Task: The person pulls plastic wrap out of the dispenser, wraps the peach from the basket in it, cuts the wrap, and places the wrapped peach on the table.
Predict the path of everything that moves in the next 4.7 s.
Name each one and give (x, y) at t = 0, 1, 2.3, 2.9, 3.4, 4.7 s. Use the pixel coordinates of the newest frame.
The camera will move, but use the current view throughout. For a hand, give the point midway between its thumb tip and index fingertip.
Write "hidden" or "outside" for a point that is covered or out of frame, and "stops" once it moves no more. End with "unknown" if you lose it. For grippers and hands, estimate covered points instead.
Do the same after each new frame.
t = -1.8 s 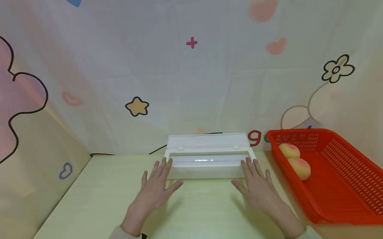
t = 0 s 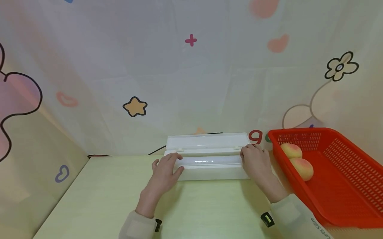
left hand: (184, 161) (181, 160) (180, 154) stops

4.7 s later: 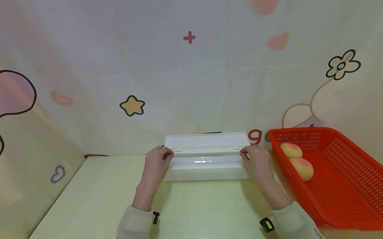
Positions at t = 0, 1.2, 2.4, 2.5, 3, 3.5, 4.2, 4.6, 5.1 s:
right hand: (240, 151) (241, 149) (245, 149) (244, 149) (246, 149) (247, 150) (249, 149) (250, 149) (252, 150)

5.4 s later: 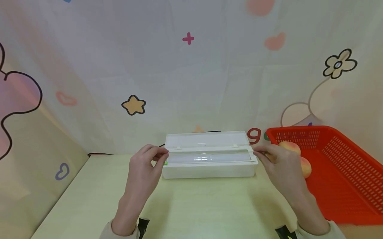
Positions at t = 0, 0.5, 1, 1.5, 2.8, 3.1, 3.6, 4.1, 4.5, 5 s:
clear plastic wrap: (210, 155) (210, 155) (210, 157) (211, 158) (211, 160) (211, 161) (212, 162) (212, 164) (212, 165) (212, 170)
left hand: (171, 153) (169, 154) (167, 157) (167, 160) (163, 164) (162, 164) (160, 167) (158, 169) (156, 172) (156, 182)
right hand: (251, 148) (252, 151) (255, 153) (256, 156) (261, 158) (260, 158) (264, 160) (273, 166) (273, 167) (276, 176)

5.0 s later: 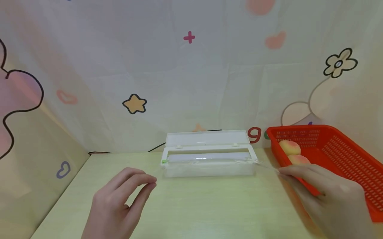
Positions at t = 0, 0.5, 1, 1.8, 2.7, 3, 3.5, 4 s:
clear plastic wrap: (214, 169) (215, 176) (215, 181) (213, 182) (210, 195) (211, 199) (212, 202) (213, 203)
left hand: (159, 181) (163, 192) (168, 198) (176, 198) (174, 210) (175, 215) (181, 213) (177, 221)
right hand: (278, 175) (278, 192) (271, 196) (255, 194) (245, 217) (247, 222) (249, 205) (259, 209)

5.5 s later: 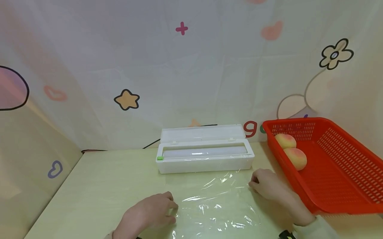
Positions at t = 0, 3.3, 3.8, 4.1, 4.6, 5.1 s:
yellow-pink peach: (296, 159) (294, 150) (295, 140) (287, 136) (259, 151) (232, 181)
right hand: (247, 181) (291, 147) (291, 138) (284, 132) (255, 149) (229, 178)

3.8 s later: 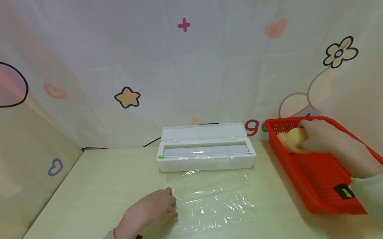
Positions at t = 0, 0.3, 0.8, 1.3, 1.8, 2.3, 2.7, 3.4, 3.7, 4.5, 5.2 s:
clear plastic wrap: (211, 200) (211, 200) (211, 200) (211, 200) (211, 200) (211, 200) (211, 200) (210, 189) (210, 189) (211, 186) (211, 183)
yellow-pink peach: (297, 139) (290, 135) (261, 150) (233, 180) (214, 204) (213, 205) (212, 204) (218, 203) (218, 203) (216, 197) (215, 190)
left hand: (177, 208) (177, 208) (176, 208) (177, 207) (177, 206) (180, 198) (190, 192) (212, 199) (211, 198) (215, 201) (212, 184)
right hand: (294, 137) (286, 131) (257, 149) (231, 177) (214, 197) (211, 197) (211, 200) (225, 204) (238, 216) (235, 199) (236, 192)

